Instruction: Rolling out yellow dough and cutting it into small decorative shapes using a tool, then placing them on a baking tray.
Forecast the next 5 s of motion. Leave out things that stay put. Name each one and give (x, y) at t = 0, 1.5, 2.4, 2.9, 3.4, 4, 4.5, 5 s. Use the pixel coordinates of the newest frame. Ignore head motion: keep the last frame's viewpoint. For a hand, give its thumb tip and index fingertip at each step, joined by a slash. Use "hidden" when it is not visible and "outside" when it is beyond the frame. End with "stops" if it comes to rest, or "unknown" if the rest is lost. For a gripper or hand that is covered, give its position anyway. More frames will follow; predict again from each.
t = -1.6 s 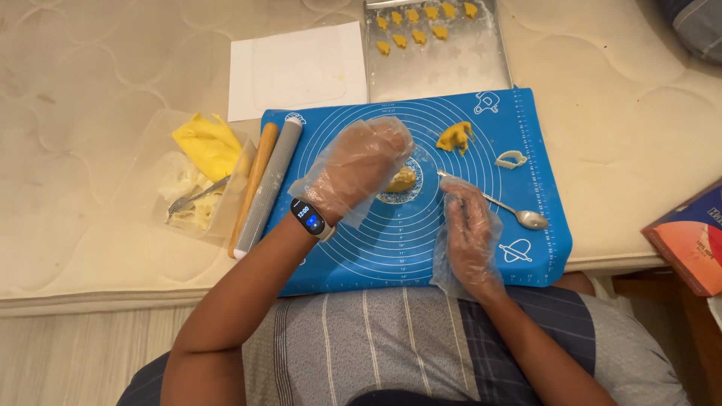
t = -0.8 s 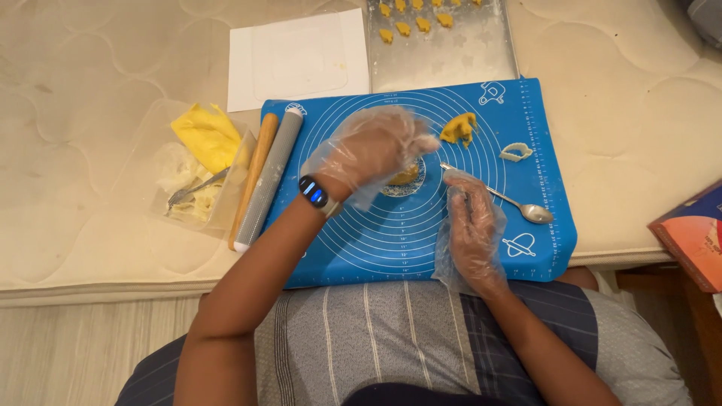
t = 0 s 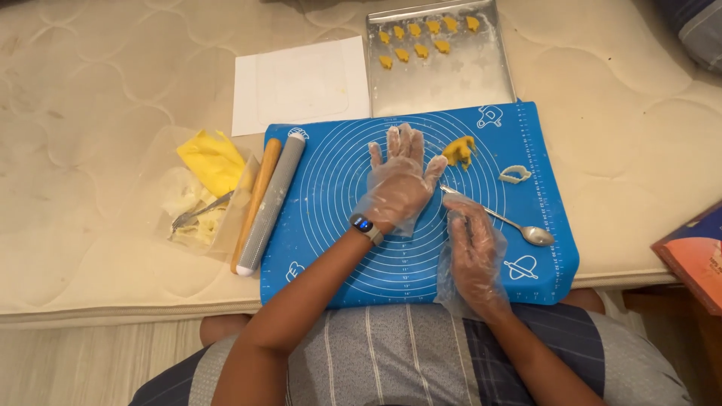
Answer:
grey textured rolling pin: (271, 203) (274, 201) (389, 209) (388, 210) (391, 204) (389, 182) (391, 196) (391, 210)
left hand: (444, 157)/(418, 133) (283, 226)/(262, 205) (370, 219)/(376, 194) (374, 231)/(370, 194) (377, 216)/(366, 174) (371, 171)/(358, 140) (372, 201)/(361, 166) (377, 234)/(363, 192)
right hand: (459, 216)/(447, 206) (444, 219)/(434, 199) (413, 210)/(415, 175) (414, 222)/(410, 195) (411, 217)/(413, 179) (405, 178)/(410, 140) (408, 206)/(415, 169) (413, 240)/(420, 195)

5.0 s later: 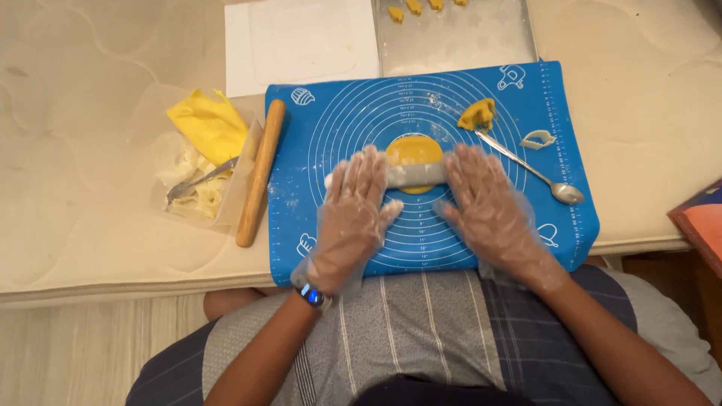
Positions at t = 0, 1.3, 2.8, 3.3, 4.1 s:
grey textured rolling pin: (414, 175) (413, 166) (415, 168) (409, 138) (419, 130)
left hand: (400, 201)/(383, 156) (398, 184)/(382, 142) (401, 200)/(383, 152) (389, 130)/(375, 95) (392, 144)/(390, 119)
right hand: (437, 206)/(443, 160) (438, 189)/(445, 146) (437, 193)/(444, 147) (427, 121)/(435, 79) (485, 128)/(452, 114)

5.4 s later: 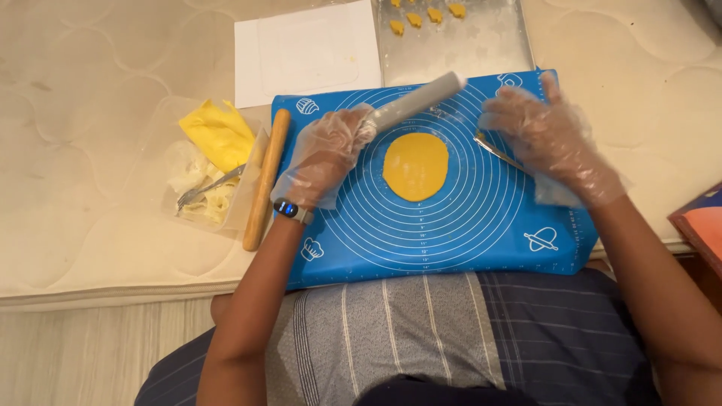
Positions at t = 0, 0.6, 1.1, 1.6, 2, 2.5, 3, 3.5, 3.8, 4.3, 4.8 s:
grey textured rolling pin: (397, 111) (329, 151) (308, 148) (307, 162) stops
white leaf-shaped cutter: (536, 146) (536, 146) (532, 142) (526, 86) (460, 117) (453, 120) (431, 132) (427, 134) stops
left hand: (368, 129)/(369, 113) (326, 171)/(302, 153) (325, 171)/(293, 145) (361, 121)/(350, 90) (388, 170)/(385, 151) (382, 167)/(380, 143) stops
right hand: (504, 130)/(482, 123) (548, 143)/(545, 128) (536, 141)/(534, 143) (516, 90)/(529, 92) (459, 123)/(467, 114) (453, 126)/(463, 118) (434, 140)/(437, 127) (428, 145)/(428, 126) (429, 137)/(429, 123) (426, 137)/(429, 130) (426, 127)/(430, 137)

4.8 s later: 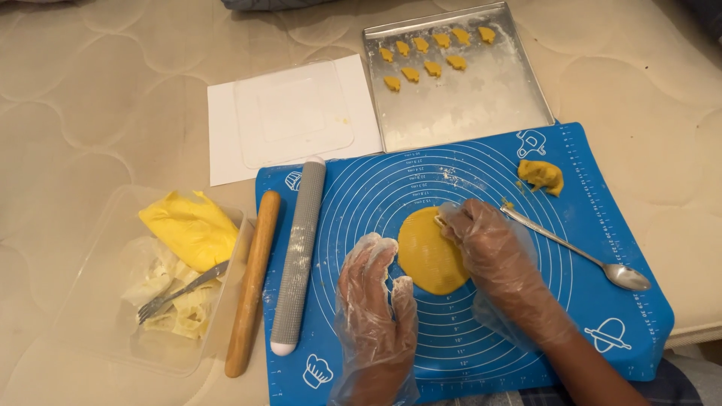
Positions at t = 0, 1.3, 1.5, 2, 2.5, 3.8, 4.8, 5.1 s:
white leaf-shaped cutter: (446, 220) (445, 221) (445, 220) (445, 222) (446, 221) (426, 228) stops
right hand: (447, 213)/(451, 222) (450, 232)/(448, 223) (449, 234)/(450, 224) (447, 232)/(448, 222) (449, 235)/(450, 225) (429, 239)/(437, 233) (426, 241)/(430, 239) (429, 243)/(430, 239)

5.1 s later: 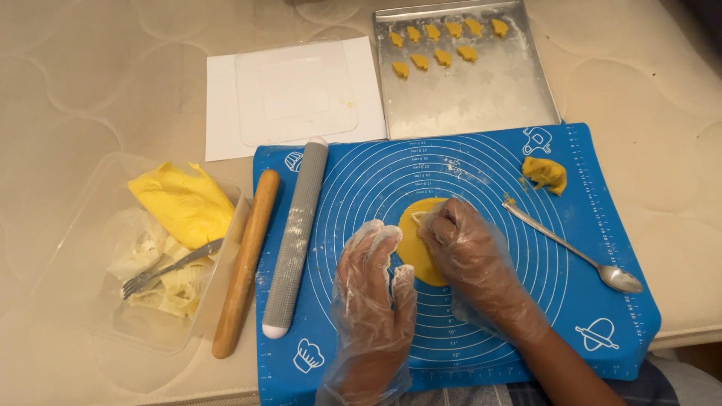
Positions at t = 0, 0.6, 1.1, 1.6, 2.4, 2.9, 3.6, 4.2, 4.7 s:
white leaf-shaped cutter: (423, 220) (423, 219) (422, 216) (480, 201) (457, 236) (454, 237) (453, 235) (456, 235) (482, 223)
right hand: (427, 230)/(429, 226) (426, 231)/(431, 228) (427, 225)/(434, 222) (482, 207)/(489, 205) (458, 245)/(467, 243) (454, 247)/(464, 248) (451, 248)/(465, 245) (453, 245)/(465, 241) (481, 234)/(492, 231)

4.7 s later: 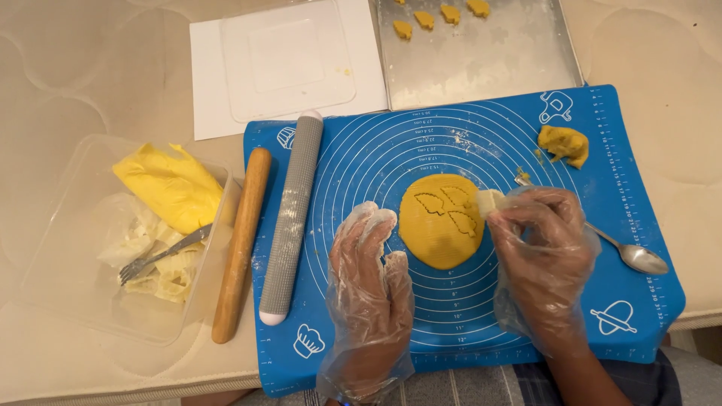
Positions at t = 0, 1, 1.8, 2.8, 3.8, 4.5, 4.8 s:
white leaf-shaped cutter: (490, 203) (458, 231) (446, 231) (446, 228) (468, 214) (414, 215) (415, 214)
left hand: (395, 257)/(390, 223) (395, 256)/(390, 221) (396, 257)/(390, 222) (397, 257)/(392, 222) (387, 257)/(375, 222) stops
right hand: (489, 214)/(501, 211) (459, 248)/(468, 233) (446, 248)/(451, 244) (444, 245)/(453, 239) (474, 226)/(487, 221) (420, 218)/(420, 218) (420, 215)/(418, 232)

